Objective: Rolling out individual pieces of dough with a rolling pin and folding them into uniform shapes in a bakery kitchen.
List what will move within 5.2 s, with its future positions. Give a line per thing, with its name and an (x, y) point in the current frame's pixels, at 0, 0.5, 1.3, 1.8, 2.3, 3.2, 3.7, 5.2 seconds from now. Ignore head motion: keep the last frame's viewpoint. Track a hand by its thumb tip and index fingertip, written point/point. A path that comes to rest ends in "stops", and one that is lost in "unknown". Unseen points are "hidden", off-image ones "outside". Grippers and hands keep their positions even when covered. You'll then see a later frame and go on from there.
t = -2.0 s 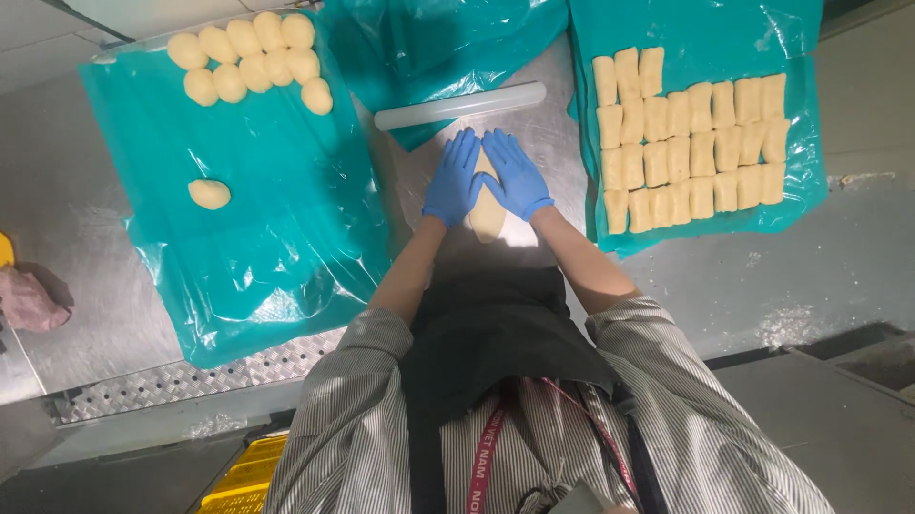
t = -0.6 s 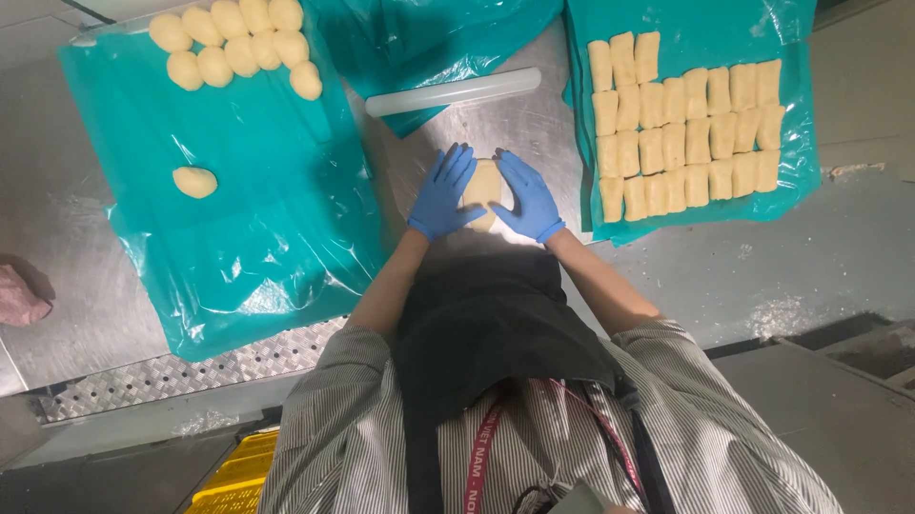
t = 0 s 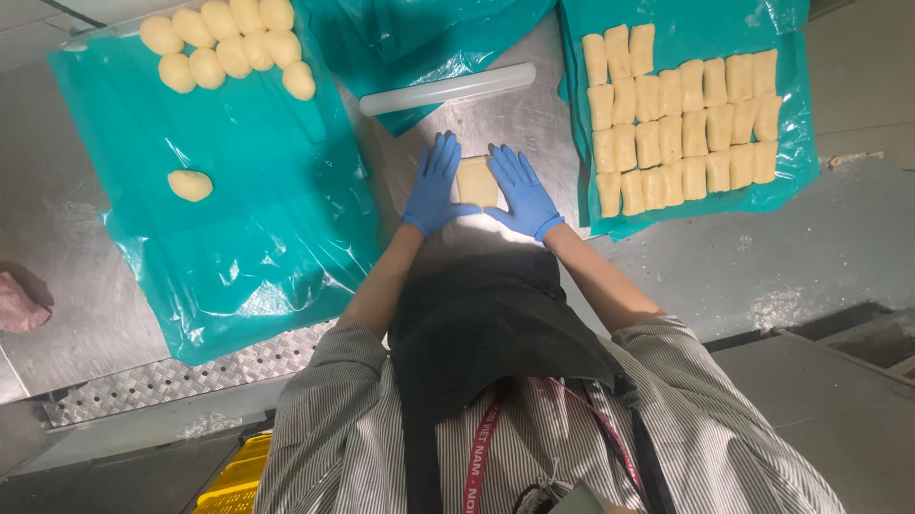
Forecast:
pale yellow dough piece: (478, 183) (480, 180) (484, 179) (487, 175) (487, 181) (486, 177) (479, 174) (496, 167)
left hand: (482, 209)/(458, 142) (482, 201)/(456, 141) (482, 202)/(463, 139) (484, 188)/(472, 144) (485, 196)/(484, 165) (474, 187)/(474, 164) (478, 180)/(472, 171) (489, 163)/(483, 144)
right hand: (483, 208)/(489, 157) (489, 202)/(492, 150) (486, 197)/(495, 139) (488, 189)/(493, 140) (490, 189)/(487, 165) (492, 189)/(489, 167) (489, 179)/(485, 167) (501, 168)/(502, 150)

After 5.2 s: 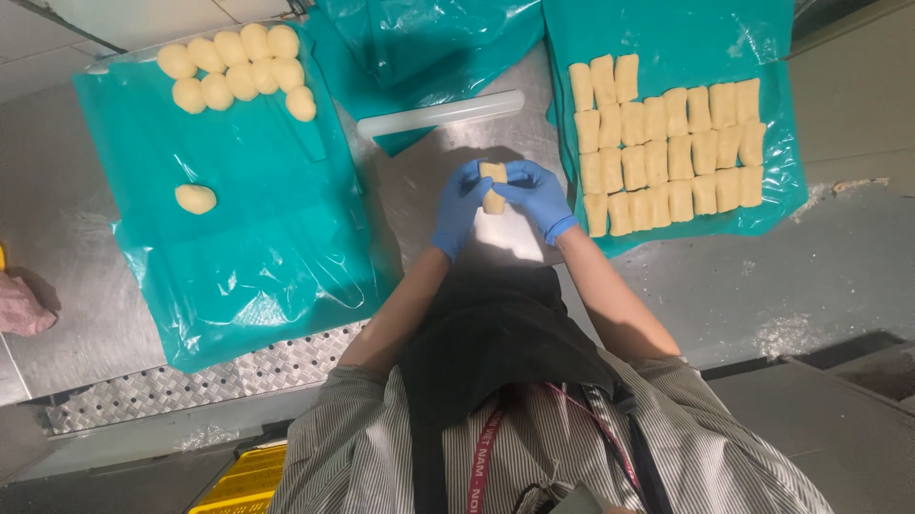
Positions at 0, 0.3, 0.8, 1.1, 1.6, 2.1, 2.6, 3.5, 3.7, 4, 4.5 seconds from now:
pale yellow dough piece: (493, 187) (531, 165) (611, 99) (594, 101) (607, 82) stops
pale yellow dough piece: (177, 61) (177, 61) (177, 61) (177, 61) (177, 61) (177, 61) outside outside (71, 201) (291, 198) (433, 208)
pale yellow dough piece: (190, 96) (190, 96) (190, 96) (190, 96) (190, 96) (190, 96) (103, 110) (10, 125) (219, 153) stops
left hand: (486, 183)/(481, 165) (472, 183)/(469, 167) (426, 202)/(426, 193) (413, 202)/(412, 195) (415, 212)/(414, 206) (131, 101)/(121, 98) (114, 65)/(98, 83) (72, 127)/outside (166, 190)/(154, 188) (345, 205)/(331, 189) (439, 216)/(435, 190)
right hand: (498, 188)/(499, 171) (543, 162)/(541, 146) (616, 90)/(619, 80) (591, 101)/(609, 77) (562, 95)/(563, 79) (429, 194)/(421, 177) (430, 192)/(421, 179) (431, 187)/(422, 177) (436, 190)/(427, 179) (439, 189)/(432, 178) (454, 216)/(449, 186)

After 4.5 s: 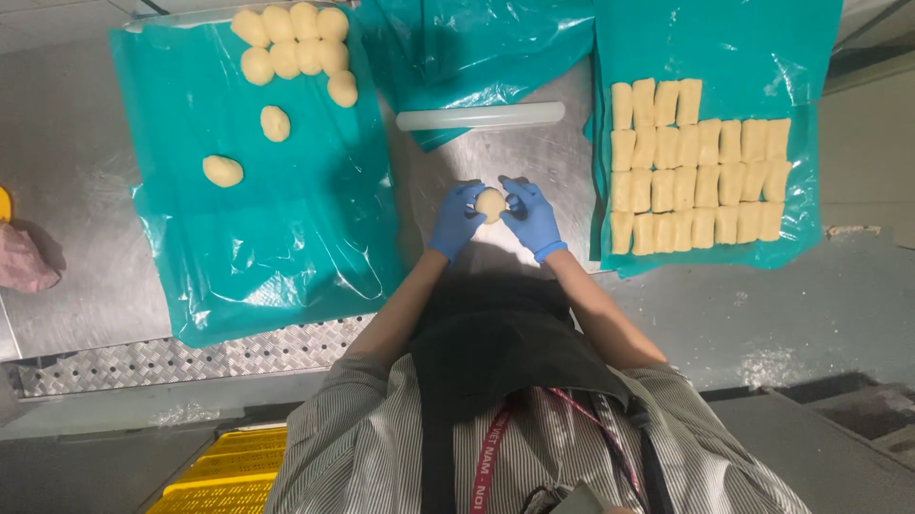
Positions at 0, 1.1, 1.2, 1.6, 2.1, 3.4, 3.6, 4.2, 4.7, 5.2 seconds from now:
pale yellow dough piece: (490, 204) (496, 204) (496, 204) (495, 210) (499, 208) (499, 209) (501, 216) (501, 240) (501, 240) (496, 234)
white rolling pin: (480, 117) (485, 112) (488, 122) (495, 214) (496, 184) (502, 243) (505, 261) (495, 191) (484, 142) (477, 128)
left hand: (483, 214)/(483, 188) (448, 128)/(454, 101) (455, 128)/(458, 106) (456, 230)/(464, 209) (470, 178)/(453, 139) (469, 255)/(455, 220) (466, 281)/(462, 252) (468, 159)/(441, 119) (453, 150)/(448, 127) (488, 203)/(488, 169)
right hand: (501, 216)/(501, 185) (526, 134)/(524, 102) (524, 130)/(519, 96) (525, 228)/(522, 207) (515, 174)/(523, 142) (519, 253)/(534, 214) (526, 273)/(528, 247) (508, 173)/(523, 127) (501, 158)/(490, 136) (493, 197)/(493, 167)

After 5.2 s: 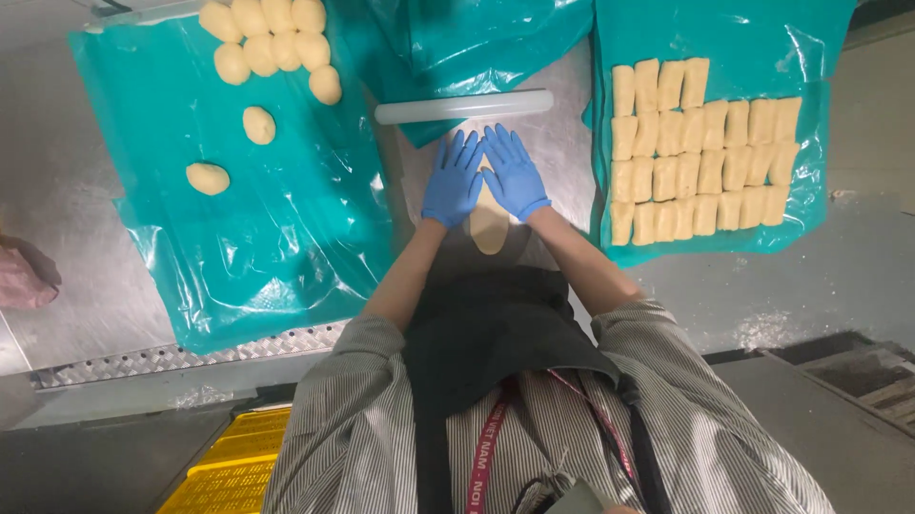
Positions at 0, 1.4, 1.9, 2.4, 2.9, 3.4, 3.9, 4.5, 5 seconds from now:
pale yellow dough piece: (489, 208) (483, 190) stops
left hand: (480, 177)/(479, 141) (480, 208)/(454, 157) (469, 190)/(444, 141) (471, 201)/(449, 141) (475, 200)/(462, 151) (482, 201)/(480, 166) (479, 200)/(483, 171) (464, 203)/(465, 169) (476, 200)/(474, 165)
right hand: (485, 171)/(484, 138) (487, 221)/(497, 162) (490, 203)/(501, 146) (489, 211)/(498, 146) (498, 190)/(498, 149) (488, 204)/(484, 171) (493, 198)/(493, 175) (503, 199)/(501, 173) (491, 204)/(484, 170)

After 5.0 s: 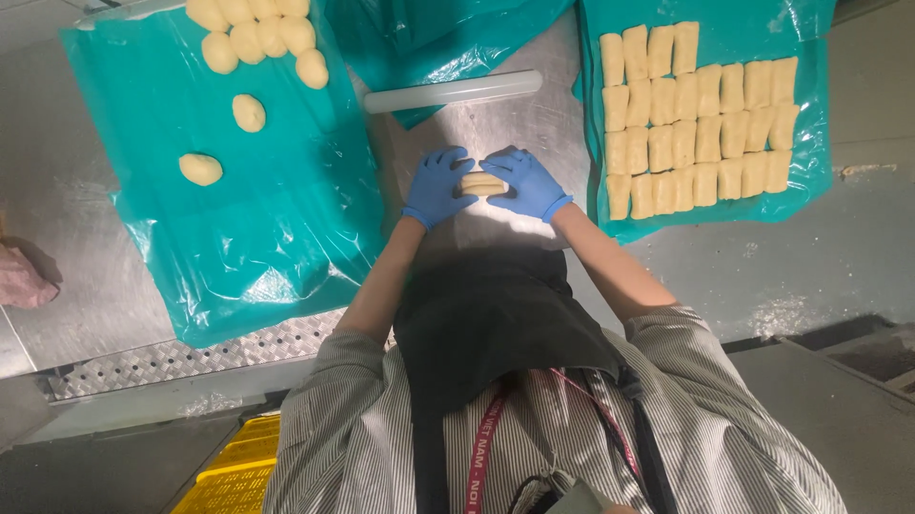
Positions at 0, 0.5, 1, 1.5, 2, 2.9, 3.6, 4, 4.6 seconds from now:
pale yellow dough piece: (482, 184) (483, 185) (495, 185) (508, 156) (535, 147) (636, 69) (678, 57) stops
pale yellow dough piece: (249, 113) (249, 113) (249, 113) (249, 113) (249, 113) (249, 113) (249, 113) (249, 113) (410, 166)
left hand: (475, 199)/(472, 163) (483, 194)/(475, 179) (480, 190)/(459, 167) (494, 159)/(495, 149) (514, 158)/(508, 139) (418, 178)/(424, 170) (334, 154)/(339, 148) (202, 147)/(195, 138) (441, 166)/(416, 151)
right hand: (490, 202)/(481, 168) (476, 192)/(482, 177) (489, 193)/(497, 184) (509, 162)/(513, 142) (536, 151)/(529, 139) (634, 70)/(649, 56) (480, 151)/(484, 118) (469, 181)/(471, 147) (496, 164)/(491, 142)

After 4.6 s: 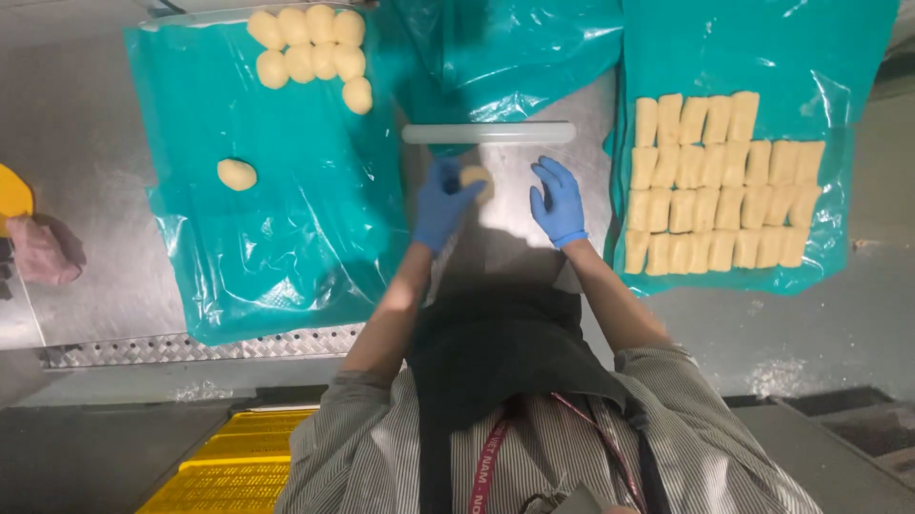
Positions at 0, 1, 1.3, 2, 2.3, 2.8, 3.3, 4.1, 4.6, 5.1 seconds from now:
pale yellow dough piece: (476, 184) (515, 213) (512, 214) (513, 213) (513, 227) (522, 216) (520, 201) (518, 202) (517, 225) (517, 225)
white rolling pin: (489, 134) (489, 134) (489, 134) (502, 139) (515, 218) (524, 198) (517, 186) (520, 240) (513, 239) (504, 170)
left hand: (481, 184)/(457, 166) (495, 218)/(500, 195) (497, 219)/(503, 198) (462, 136)/(465, 115) (474, 233)/(485, 209) (499, 195)/(482, 154) (495, 149)/(477, 106) (493, 251)/(476, 212) (480, 260)/(486, 238) (475, 140)/(443, 103)
right hand: (534, 189)/(533, 167) (518, 219)/(515, 197) (518, 220)/(516, 203) (530, 152)/(527, 119) (549, 233)/(538, 208) (541, 184)/(553, 154) (540, 207)/(523, 183) (535, 246)/(550, 214) (536, 252)/(537, 223) (536, 181)/(519, 156)

